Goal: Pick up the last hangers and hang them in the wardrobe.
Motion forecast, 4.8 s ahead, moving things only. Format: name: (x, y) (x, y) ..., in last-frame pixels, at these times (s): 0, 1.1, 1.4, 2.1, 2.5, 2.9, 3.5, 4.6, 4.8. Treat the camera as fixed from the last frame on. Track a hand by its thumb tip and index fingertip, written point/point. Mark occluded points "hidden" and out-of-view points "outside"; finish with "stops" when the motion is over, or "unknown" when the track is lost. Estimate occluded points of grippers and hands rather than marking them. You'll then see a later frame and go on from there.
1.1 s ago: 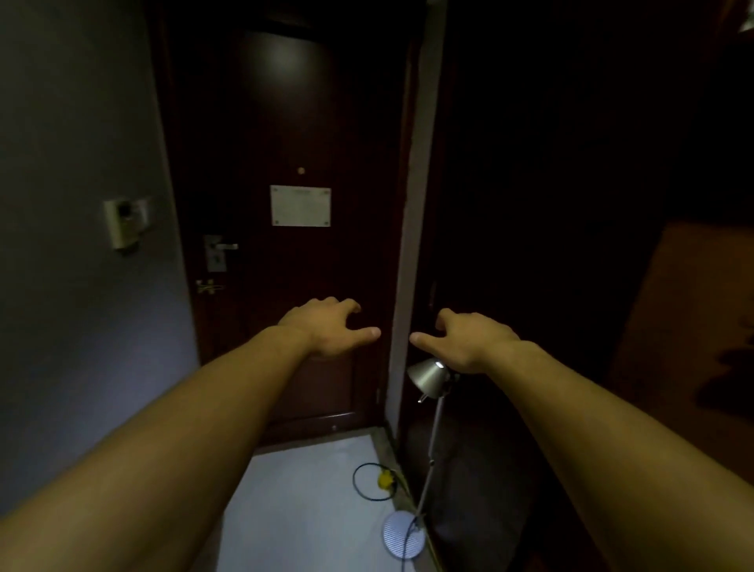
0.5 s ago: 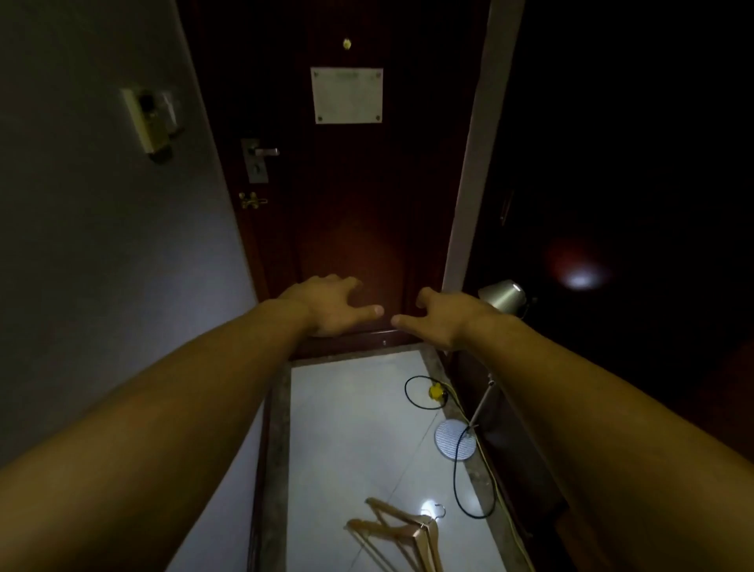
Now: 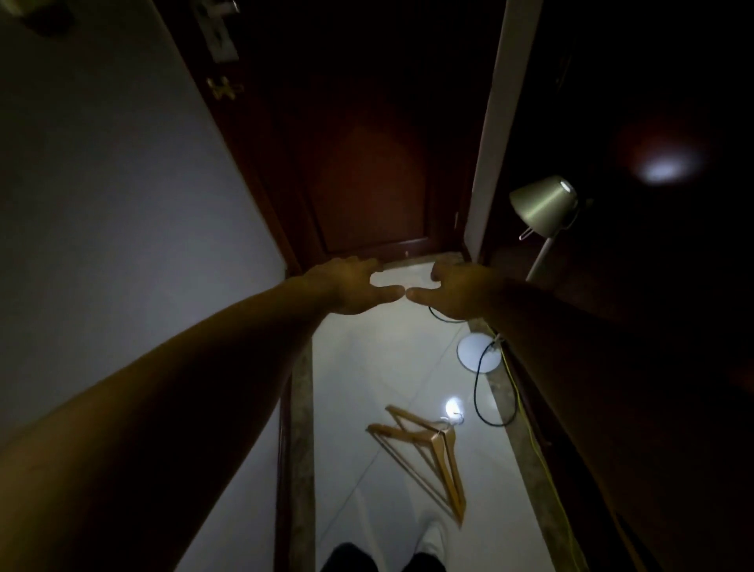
pair of wooden hangers: (428, 453) (428, 453) (428, 453) (428, 453) (431, 445) (433, 443) (435, 440) (456, 424) (467, 411)
left hand: (403, 287)/(381, 264) (403, 424)/(395, 425) (404, 444)/(394, 445) (421, 450)/(415, 443) (409, 440)/(413, 429) (416, 429)/(419, 425) (417, 426)/(424, 416) (432, 408)/(436, 405) (441, 393)/(445, 392)
right hand: (405, 288)/(436, 268) (430, 452)/(443, 461) (425, 466)/(437, 475) (433, 472)/(443, 480) (438, 470)/(449, 472) (443, 466)/(451, 468) (446, 464)/(459, 462) (475, 454)/(480, 448) (488, 440)/(494, 434)

